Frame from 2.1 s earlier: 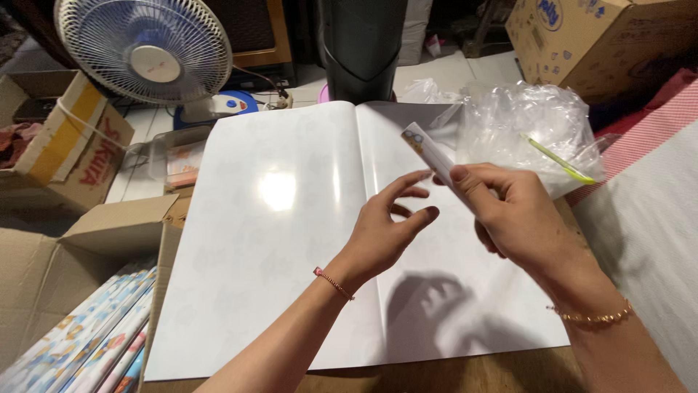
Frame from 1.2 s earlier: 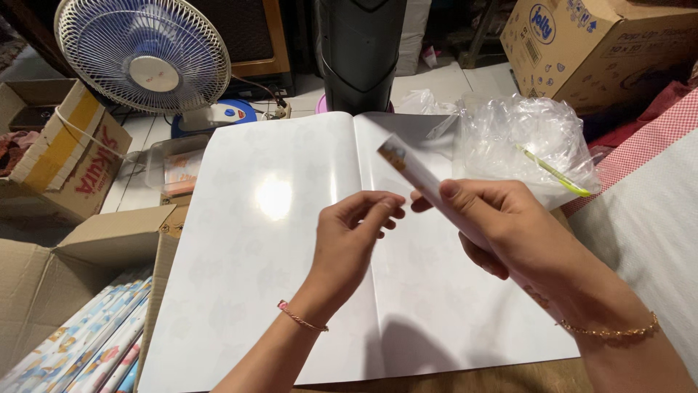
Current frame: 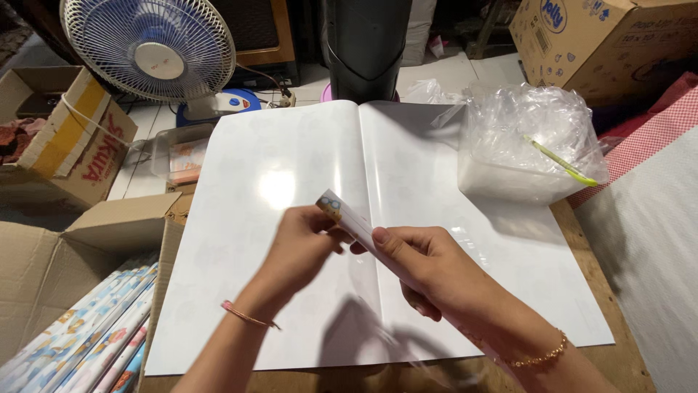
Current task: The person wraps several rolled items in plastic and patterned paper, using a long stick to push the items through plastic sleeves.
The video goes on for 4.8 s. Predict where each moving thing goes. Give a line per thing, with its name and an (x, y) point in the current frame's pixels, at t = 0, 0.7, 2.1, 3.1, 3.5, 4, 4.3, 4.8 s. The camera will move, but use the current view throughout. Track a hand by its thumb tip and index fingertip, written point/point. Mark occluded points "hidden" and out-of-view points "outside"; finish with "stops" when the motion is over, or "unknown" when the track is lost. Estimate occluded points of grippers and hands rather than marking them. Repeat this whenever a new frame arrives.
rolled patterned wrapping paper: (382, 255) (378, 259) (470, 231) (458, 252) (431, 267) (416, 288) (418, 286) (422, 284)
clear plastic sleeve: (453, 273) (450, 344) (373, 297) (374, 291) (353, 301) (352, 312) (356, 314) (354, 305)
left hand: (347, 230)/(359, 225) (351, 224)/(372, 227) (378, 203)/(373, 198) (388, 226)/(384, 219) (370, 250)/(368, 237) (368, 279)/(367, 256) (370, 282)/(370, 254) (373, 283)/(372, 252)
right hand: (379, 229)/(351, 257) (376, 242)/(356, 259) (463, 215)/(443, 190) (444, 236)/(418, 217) (434, 265)/(404, 237) (437, 304)/(391, 257) (434, 301)/(398, 263) (442, 304)/(393, 259)

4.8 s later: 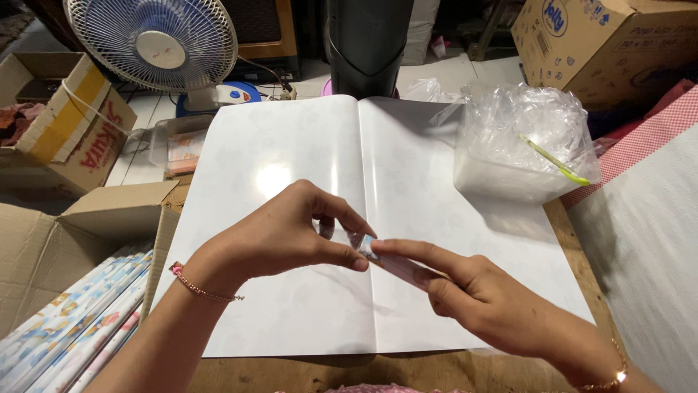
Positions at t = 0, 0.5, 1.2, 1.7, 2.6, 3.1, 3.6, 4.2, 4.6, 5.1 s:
rolled patterned wrapping paper: (412, 274) (413, 265) (401, 275) (391, 277) (375, 275) (335, 263) (336, 280) (365, 253) (378, 250) (415, 253)
clear plastic sleeve: (344, 293) (354, 293) (348, 297) (367, 317) (212, 233) (188, 222) (194, 234) (173, 270) (174, 300) (205, 323)
left hand: (363, 271)/(363, 241) (366, 269)/(374, 236) (358, 270)/(364, 244) (357, 283)/(363, 265) (287, 261)/(281, 263) (323, 275)/(305, 269) (357, 309)/(315, 290) (339, 248)/(299, 280) (353, 243)/(330, 284) (391, 248)/(349, 299)
right hand: (431, 293)/(385, 249) (422, 276)/(384, 245) (413, 292)/(366, 248) (400, 284)/(383, 241) (443, 307)/(463, 315) (421, 290)/(434, 304) (425, 301)/(417, 309) (549, 214)/(496, 223) (581, 183)/(511, 197) (638, 169)/(600, 210)

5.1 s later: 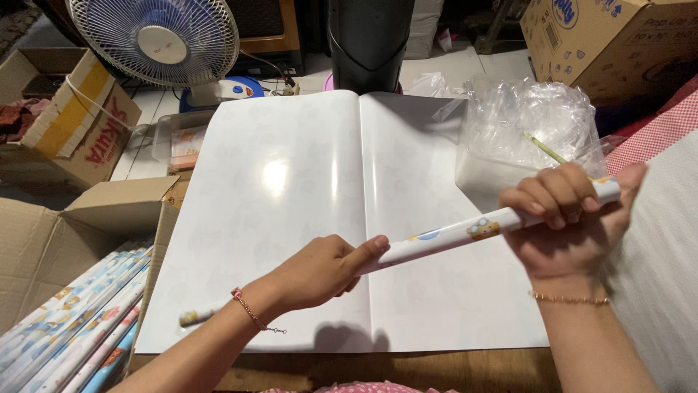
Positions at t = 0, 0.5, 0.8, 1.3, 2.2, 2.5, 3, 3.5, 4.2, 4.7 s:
rolled patterned wrapping paper: (409, 249) (415, 233) (434, 237) (416, 222) (407, 210) (368, 214) (434, 218) (413, 222) (347, 239) (329, 234)
clear plastic sleeve: (196, 317) (203, 258) (215, 276) (191, 249) (177, 220) (164, 170) (205, 261) (201, 236) (172, 185) (164, 166)
left hand: (384, 244)/(342, 294) (363, 223)/(336, 262) (373, 265)/(321, 278) (359, 234)/(348, 246) (313, 216)/(305, 224) (298, 195)/(296, 204) (361, 251)/(328, 260) (307, 232)/(311, 232) (265, 214)/(258, 225) (290, 217)/(296, 221)
right hand: (639, 165)/(598, 207) (651, 200)/(617, 227) (677, 170)/(657, 219) (673, 162)/(634, 222) outside/(676, 191) (672, 236)/(523, 207) outside/(631, 97) (676, 202)/(629, 203) (674, 279)/(462, 209) (572, 313)/(414, 249)

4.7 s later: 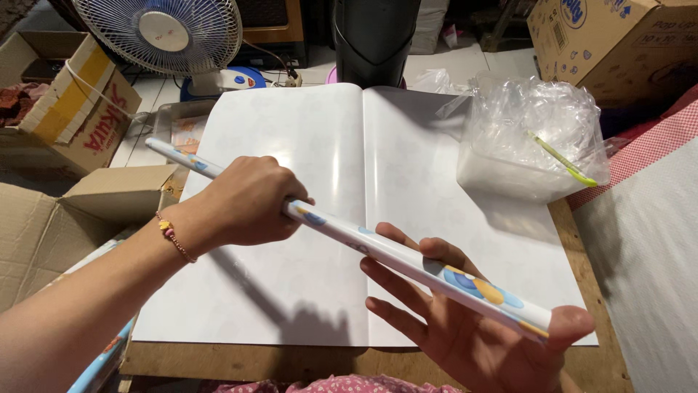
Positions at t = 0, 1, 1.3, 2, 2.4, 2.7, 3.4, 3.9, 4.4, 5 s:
rolled patterned wrapping paper: (333, 227) (317, 230) (316, 243) (352, 228) (349, 224) (302, 244) (396, 271) (407, 267) (381, 256) (378, 243)
clear plastic sleeve: (169, 152) (152, 172) (159, 169) (168, 230) (156, 208) (142, 215) (229, 215) (258, 214) (220, 185) (225, 168)
left hand: (294, 209)/(299, 213) (301, 229)/(287, 231) (297, 237)/(283, 242) (347, 224)/(292, 256) (342, 215)/(284, 248) (370, 258)/(310, 269) (211, 194)/(173, 219) (239, 250)/(241, 170) (300, 219)/(290, 226) (328, 225)/(314, 226)
right hand: (580, 313)/(419, 245) (440, 284)/(450, 289) (418, 309)/(457, 329) (539, 206)/(446, 208) (553, 222)/(458, 218) (418, 281)/(417, 271) (512, 325)/(508, 329) (512, 318)/(516, 324) (490, 316)/(502, 327) (489, 309)/(504, 326)

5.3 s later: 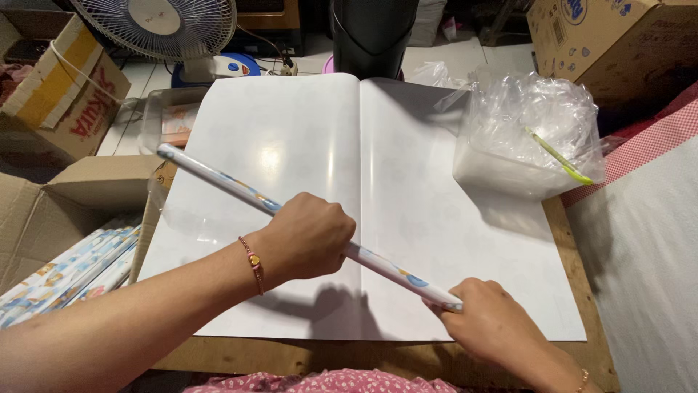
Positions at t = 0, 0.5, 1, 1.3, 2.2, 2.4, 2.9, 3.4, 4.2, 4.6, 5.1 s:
rolled patterned wrapping paper: (351, 250) (292, 253) (324, 272) (320, 265) (298, 241) (292, 233) (337, 256) (325, 250) (370, 251) (388, 251) (352, 263)
clear plastic sleeve: (207, 175) (180, 209) (209, 228) (214, 219) (228, 208) (233, 202) (293, 243) (286, 234) (319, 245) (337, 247) (306, 247)
left hand: (330, 246)/(318, 246) (345, 276)/(334, 278) (320, 281)/(308, 280) (333, 277)/(327, 282) (363, 286)/(348, 285) (357, 279)/(338, 279) (246, 236)/(224, 240) (234, 213)/(218, 220) (226, 240)/(203, 246) (233, 246)/(209, 252) (215, 221)/(198, 230)
right hand: (433, 304)/(453, 321) (394, 297)/(420, 315) (419, 308)/(400, 299) (421, 302)/(403, 295) (422, 293)/(403, 286) (408, 295)/(388, 282) (457, 306)/(471, 314) (449, 320)/(485, 338) (624, 250)/(550, 251) (685, 259)/(550, 242) (630, 330)/(497, 294)

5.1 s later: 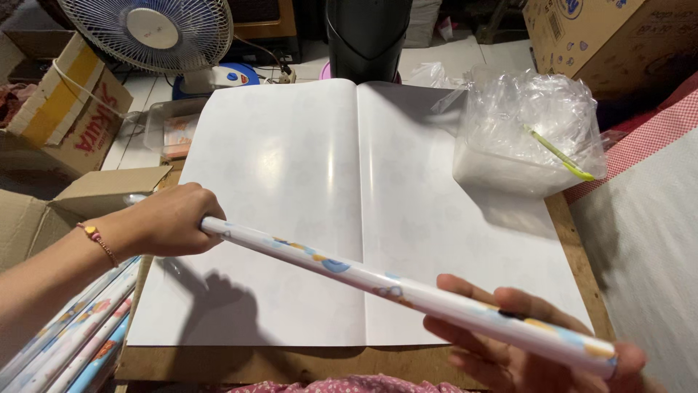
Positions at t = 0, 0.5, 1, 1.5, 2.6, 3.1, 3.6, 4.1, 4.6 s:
rolled patterned wrapping paper: (349, 273) (335, 276) (335, 261) (292, 255) (340, 251) (377, 270) (376, 257) (368, 251) (391, 287)
clear plastic sleeve: (305, 258) (297, 260) (303, 247) (279, 246) (334, 250) (360, 264) (365, 253) (363, 249) (386, 285)
left hand: (213, 235)/(197, 245) (232, 243)/(236, 245) (250, 232)/(241, 242) (291, 264)/(292, 266) (331, 260)/(321, 258) (275, 235)/(268, 245) (318, 238)/(303, 244) (328, 238)/(317, 242) (272, 249)/(266, 255)
right hand: (627, 330)/(494, 299) (587, 341)/(465, 306) (604, 326)/(477, 294) (426, 339)/(343, 284) (487, 257)/(471, 255) (539, 314)/(520, 314) (552, 293)/(524, 293) (531, 309)/(514, 302) (481, 330)/(487, 335)

